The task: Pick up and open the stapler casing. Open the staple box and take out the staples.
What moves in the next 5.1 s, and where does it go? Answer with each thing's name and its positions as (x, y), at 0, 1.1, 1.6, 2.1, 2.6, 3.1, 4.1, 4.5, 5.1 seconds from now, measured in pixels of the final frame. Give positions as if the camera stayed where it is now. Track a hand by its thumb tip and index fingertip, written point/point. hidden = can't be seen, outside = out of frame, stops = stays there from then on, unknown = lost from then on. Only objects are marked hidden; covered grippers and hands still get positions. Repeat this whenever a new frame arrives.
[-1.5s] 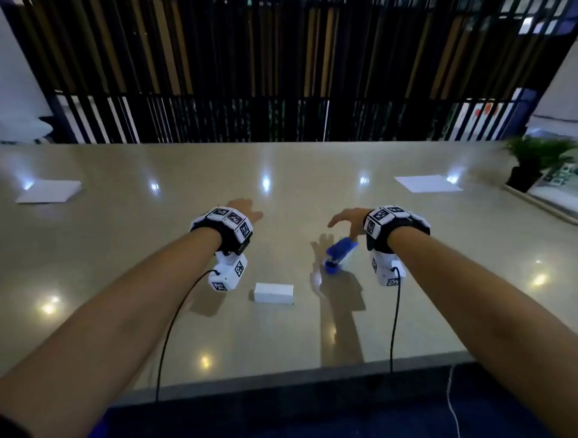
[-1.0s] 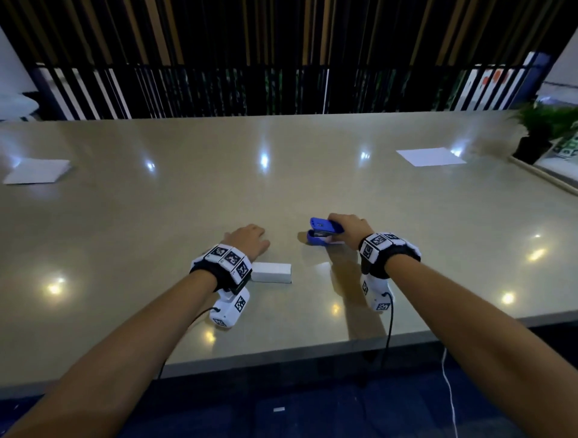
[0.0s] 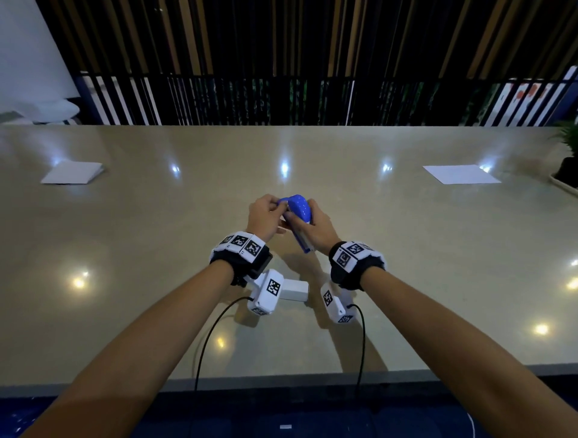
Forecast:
blue and white stapler: (298, 218) (291, 231) (296, 241) (343, 237) stops
small white staple box: (294, 290) (294, 290) (294, 290) (294, 290) (290, 253) (299, 241) (291, 239) stops
left hand: (285, 203)/(284, 206) (253, 224)/(252, 224) (253, 241)/(249, 240) (244, 246)/(251, 239) (259, 227)/(258, 218) (299, 244)/(296, 232) (296, 247)/(290, 233) (296, 248)/(292, 231) (295, 249)/(289, 236)
right hand: (289, 212)/(297, 212) (324, 218)/(326, 212) (336, 233)/(335, 232) (289, 291)/(290, 277) (293, 260)/(297, 249) (293, 249)/(298, 238) (289, 253)/(292, 238) (288, 251)/(290, 238) (291, 257)/(290, 243)

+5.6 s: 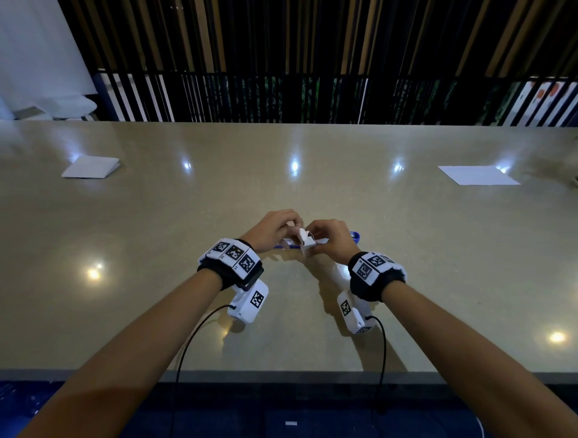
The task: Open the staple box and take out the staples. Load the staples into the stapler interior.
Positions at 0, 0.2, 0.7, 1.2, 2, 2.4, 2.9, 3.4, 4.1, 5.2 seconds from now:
left hand: (296, 227)/(299, 231) (299, 219)/(295, 228) (302, 235)/(300, 236) (303, 240)/(308, 235) (309, 234)/(308, 232) (309, 235)/(309, 234) (295, 231)/(298, 228) (293, 242)/(292, 235) (287, 251)/(297, 247) (298, 233)/(299, 231)
right hand: (305, 254)/(304, 239) (305, 254)/(307, 238) (306, 256)/(309, 241) (305, 255)/(311, 239) (316, 237)/(311, 237) (307, 249)/(311, 239) (302, 249)/(300, 227) (301, 246)/(299, 230) (303, 250)/(292, 239) (303, 251)/(301, 235)

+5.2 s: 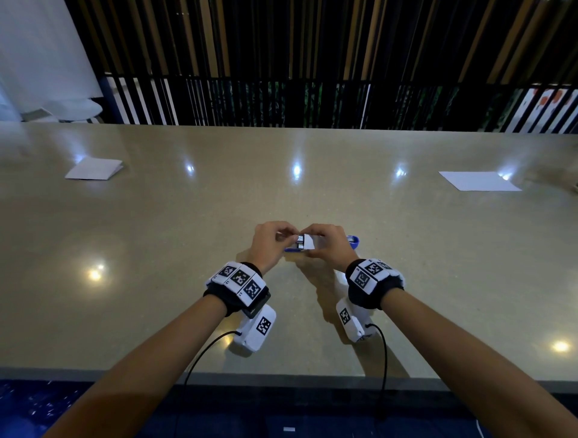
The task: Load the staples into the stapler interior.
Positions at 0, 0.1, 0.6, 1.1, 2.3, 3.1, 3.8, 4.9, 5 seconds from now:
small white staple box: (308, 242) (309, 242) (308, 242) (308, 240) (302, 247) (304, 247) (301, 249) stops
metal staple strip: (299, 241) (300, 241) (296, 238) (296, 225) hidden hidden hidden hidden hidden
left hand: (297, 236)/(297, 234) (298, 237)/(298, 234) (294, 238)/(296, 233) (287, 215)/(289, 212) (286, 215)/(289, 232) (303, 228)/(310, 223) (302, 229)/(304, 228) (309, 237)/(310, 230) (309, 234)/(308, 225)
right hand: (302, 254)/(300, 238) (301, 254)/(300, 238) (299, 253)/(298, 236) (295, 247)/(299, 233) (302, 244)/(309, 228) (303, 238)/(310, 224) (300, 244)/(306, 226) (300, 244)/(310, 222) (301, 245)/(311, 221)

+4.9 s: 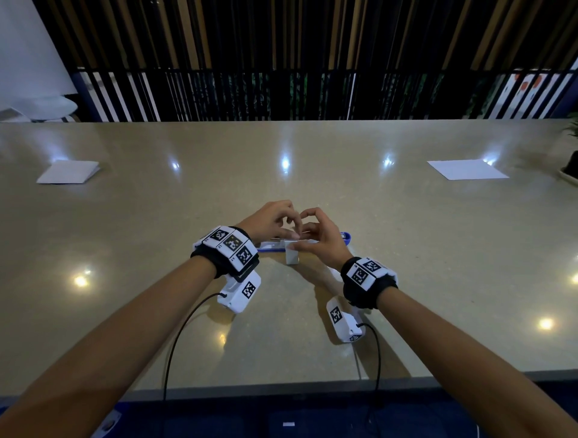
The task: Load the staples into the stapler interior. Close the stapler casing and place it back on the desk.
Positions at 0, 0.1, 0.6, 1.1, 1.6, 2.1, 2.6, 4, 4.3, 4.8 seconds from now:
small white staple box: (292, 252) (292, 252) (291, 247) (292, 249) (292, 249) (292, 251) (297, 251) (307, 278) stops
left hand: (299, 236)/(300, 229) (299, 234)/(298, 223) (292, 228)/(296, 224) (299, 228)/(298, 227) (298, 228)/(298, 227) (299, 229)/(298, 223) (271, 222)/(271, 228) (259, 247)/(255, 226) (258, 258)/(252, 235) (258, 259)/(252, 237)
right hand: (290, 244)/(299, 220) (291, 245)/(301, 220) (291, 243)/(300, 219) (292, 242)/(302, 218) (293, 242)/(302, 217) (292, 245)/(298, 213) (295, 246)/(294, 233) (282, 233)/(280, 229) (279, 236)/(280, 233) (276, 238)/(276, 234)

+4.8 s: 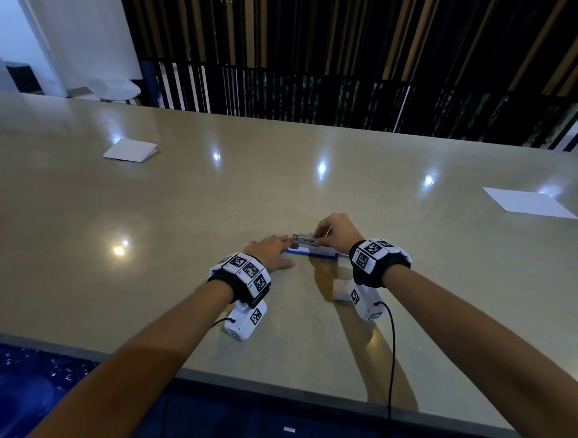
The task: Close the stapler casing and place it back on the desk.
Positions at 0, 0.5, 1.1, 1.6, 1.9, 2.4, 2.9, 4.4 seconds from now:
blue and white stapler: (312, 250) (312, 250) (312, 250) (325, 248) (332, 251) (320, 245) (298, 247) (410, 280)
small white staple box: (342, 290) (342, 290) (342, 290) (342, 290) (342, 290) (342, 290) hidden (338, 278)
left hand: (295, 262)/(291, 238) (294, 262)/(291, 239) (295, 262)/(290, 241) (295, 262)/(291, 242) (292, 252)/(289, 242) (293, 254)/(288, 245) (291, 257)/(288, 245) (346, 270)/(334, 249)
right hand: (315, 243)/(316, 239) (314, 243)/(315, 238) (312, 244)/(316, 240) (339, 252)/(345, 236) (377, 262)/(379, 249) (335, 224)/(334, 207) (303, 241)/(299, 239) (401, 267)/(410, 249)

